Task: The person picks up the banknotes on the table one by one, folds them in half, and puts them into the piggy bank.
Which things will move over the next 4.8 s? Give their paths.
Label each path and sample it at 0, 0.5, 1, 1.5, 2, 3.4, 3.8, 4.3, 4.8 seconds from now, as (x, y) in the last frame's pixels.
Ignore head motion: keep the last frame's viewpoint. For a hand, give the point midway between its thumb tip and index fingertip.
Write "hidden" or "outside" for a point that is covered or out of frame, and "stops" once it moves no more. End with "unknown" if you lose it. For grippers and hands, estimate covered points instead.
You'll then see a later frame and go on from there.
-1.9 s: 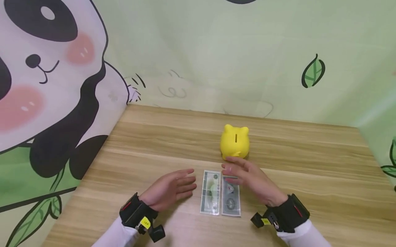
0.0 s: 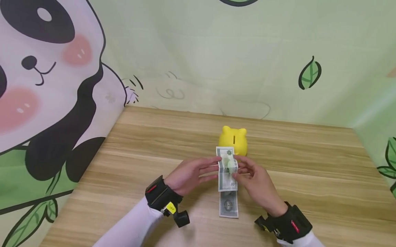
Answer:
pale green and white banknote: (227, 169) (236, 163) (238, 156) (234, 153) (234, 151) (235, 145) stops
left hand: (212, 157) (225, 153) (229, 148) (225, 145) (225, 144) (223, 141) (223, 144) (223, 142) (223, 141)
right hand: (228, 162) (235, 156) (237, 144) (234, 142) stops

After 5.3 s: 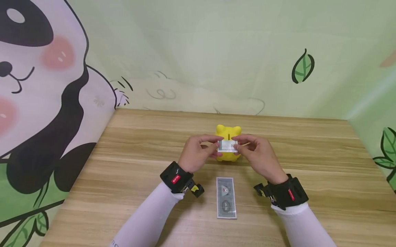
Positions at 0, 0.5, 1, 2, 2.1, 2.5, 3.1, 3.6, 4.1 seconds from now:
left hand: (218, 141) (218, 141) (219, 142) (218, 144) (218, 144) (222, 148) (222, 148) (224, 149) (222, 145)
right hand: (229, 142) (229, 143) (228, 143) (227, 146) (227, 145) (225, 148) (224, 148) (226, 148) (230, 145)

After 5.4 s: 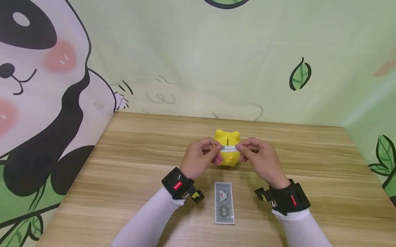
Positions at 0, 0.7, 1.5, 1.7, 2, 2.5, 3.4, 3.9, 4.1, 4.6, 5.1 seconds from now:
right hand: (231, 146) (230, 144) (226, 148) (225, 148) (225, 149) (223, 148) (225, 145) stops

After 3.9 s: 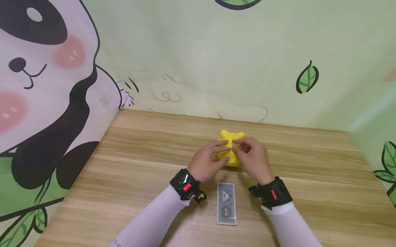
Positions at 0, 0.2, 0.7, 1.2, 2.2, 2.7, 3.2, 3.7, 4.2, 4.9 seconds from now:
right hand: (228, 144) (228, 143) (229, 143) (228, 143) (229, 146) (229, 146) (229, 146) (234, 158) (230, 184) (229, 186)

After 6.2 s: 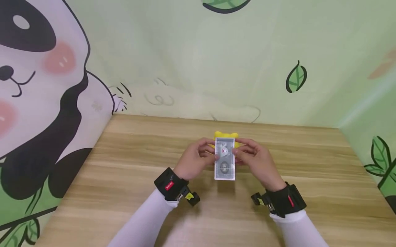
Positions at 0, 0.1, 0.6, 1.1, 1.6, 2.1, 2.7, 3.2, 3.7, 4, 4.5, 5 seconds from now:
blue-grey banknote: (225, 159) (225, 154) (226, 150) (227, 149) (228, 154) stops

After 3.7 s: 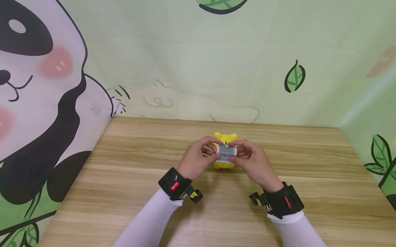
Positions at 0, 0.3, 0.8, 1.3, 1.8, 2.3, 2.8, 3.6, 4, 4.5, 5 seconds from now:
right hand: (224, 150) (224, 150) (226, 151) (225, 149) (224, 149) (223, 150) (222, 152) (222, 153) (222, 155) (221, 155) (220, 157)

